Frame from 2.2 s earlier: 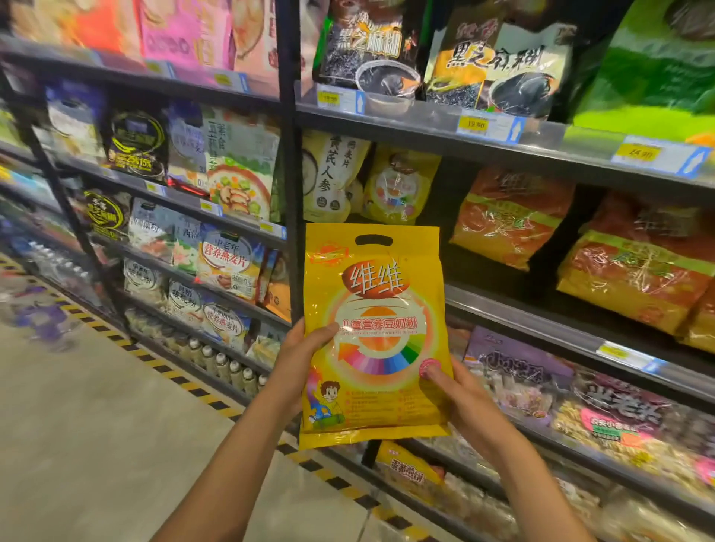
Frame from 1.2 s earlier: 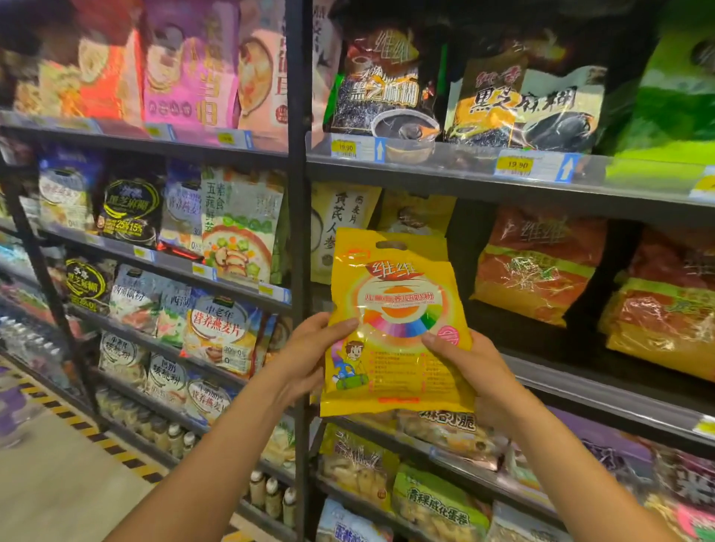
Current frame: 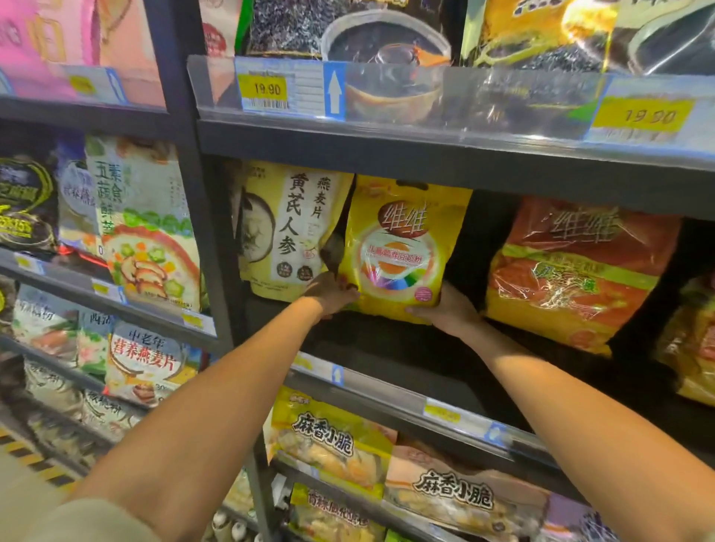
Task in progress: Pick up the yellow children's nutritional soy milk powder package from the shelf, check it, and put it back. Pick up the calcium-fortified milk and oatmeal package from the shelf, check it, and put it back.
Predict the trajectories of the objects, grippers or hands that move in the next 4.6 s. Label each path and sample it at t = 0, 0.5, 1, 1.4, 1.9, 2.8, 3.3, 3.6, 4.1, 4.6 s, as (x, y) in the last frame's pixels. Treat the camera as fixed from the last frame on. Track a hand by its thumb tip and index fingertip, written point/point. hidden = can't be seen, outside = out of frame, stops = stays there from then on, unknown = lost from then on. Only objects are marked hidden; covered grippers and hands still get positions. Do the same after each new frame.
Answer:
left hand: (358, 292)/(341, 284) (358, 289)/(345, 279) (356, 300)/(348, 288) (332, 357)/(329, 301) outside outside outside outside outside outside
right hand: (406, 311)/(417, 283) (404, 297)/(420, 280) (408, 307)/(431, 292) (398, 352)/(432, 325) (175, 484)/(213, 361) outside outside outside outside outside

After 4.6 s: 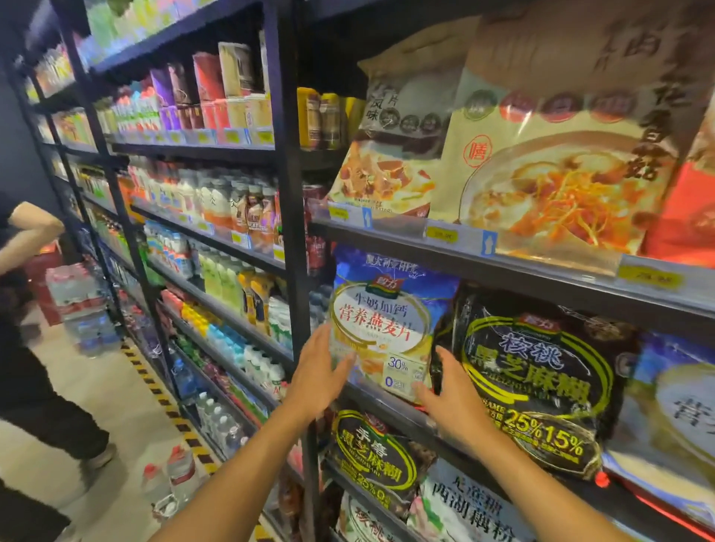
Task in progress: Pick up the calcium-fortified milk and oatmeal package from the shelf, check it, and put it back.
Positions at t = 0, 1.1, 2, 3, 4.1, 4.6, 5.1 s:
blue calcium milk oatmeal bag: (385, 321) (392, 311) (389, 365) outside outside outside outside
left hand: (353, 352)/(333, 322) (358, 282)/(350, 300) (354, 342)/(367, 340) outside (684, 397)/(654, 418) (679, 419)/(660, 429) (697, 496)/(635, 456)
right hand: (413, 384)/(437, 346) (418, 337)/(428, 340) (425, 410)/(443, 401) outside outside outside outside

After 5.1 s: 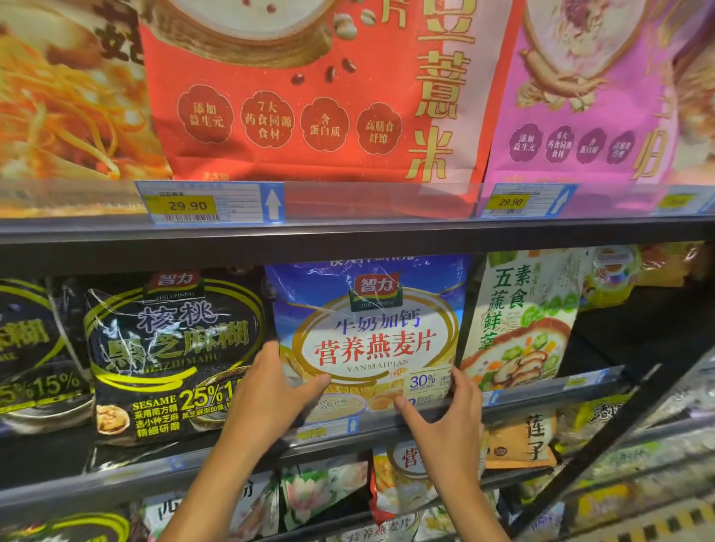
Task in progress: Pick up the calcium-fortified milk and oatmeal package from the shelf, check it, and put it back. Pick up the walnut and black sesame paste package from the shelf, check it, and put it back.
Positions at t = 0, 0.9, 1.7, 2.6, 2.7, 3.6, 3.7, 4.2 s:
blue calcium milk oatmeal bag: (369, 344) (370, 333) (392, 325) stops
black walnut sesame paste bag: (175, 352) (175, 352) (175, 352) (178, 350) (179, 350) (51, 423) (9, 438) outside
left hand: (331, 373)/(291, 368) (329, 386)/(294, 346) (146, 462)/(57, 409) (130, 411)/(118, 388) (117, 406)/(111, 376) outside outside outside
right hand: (399, 396)/(452, 369) (423, 409)/(464, 370) (259, 487)/(301, 400) (218, 401)/(274, 355) (223, 397)/(274, 354) (115, 442)/(156, 403) (74, 464)/(121, 413) outside

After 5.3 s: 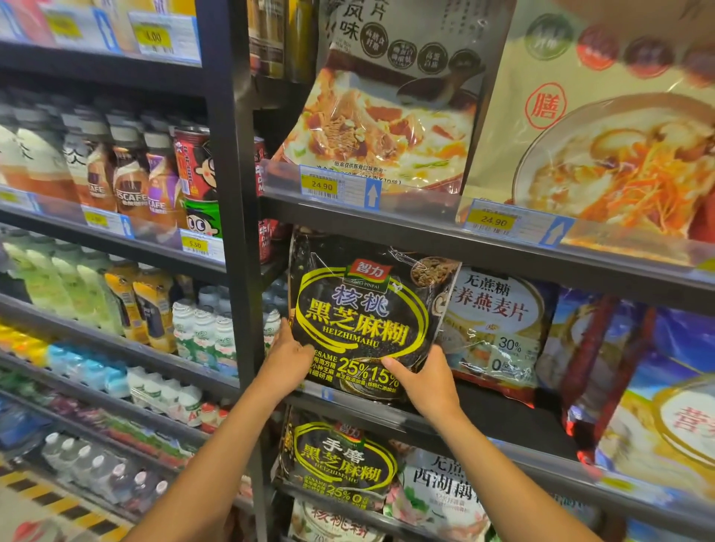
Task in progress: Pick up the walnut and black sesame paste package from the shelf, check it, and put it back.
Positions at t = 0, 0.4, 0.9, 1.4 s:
left hand: (311, 343)/(282, 315) (325, 367)/(283, 314) (330, 357)/(298, 316) (327, 366)/(284, 318)
right hand: (384, 358)/(407, 354) (364, 385)/(411, 351) (366, 375)/(403, 355) (372, 379)/(417, 362)

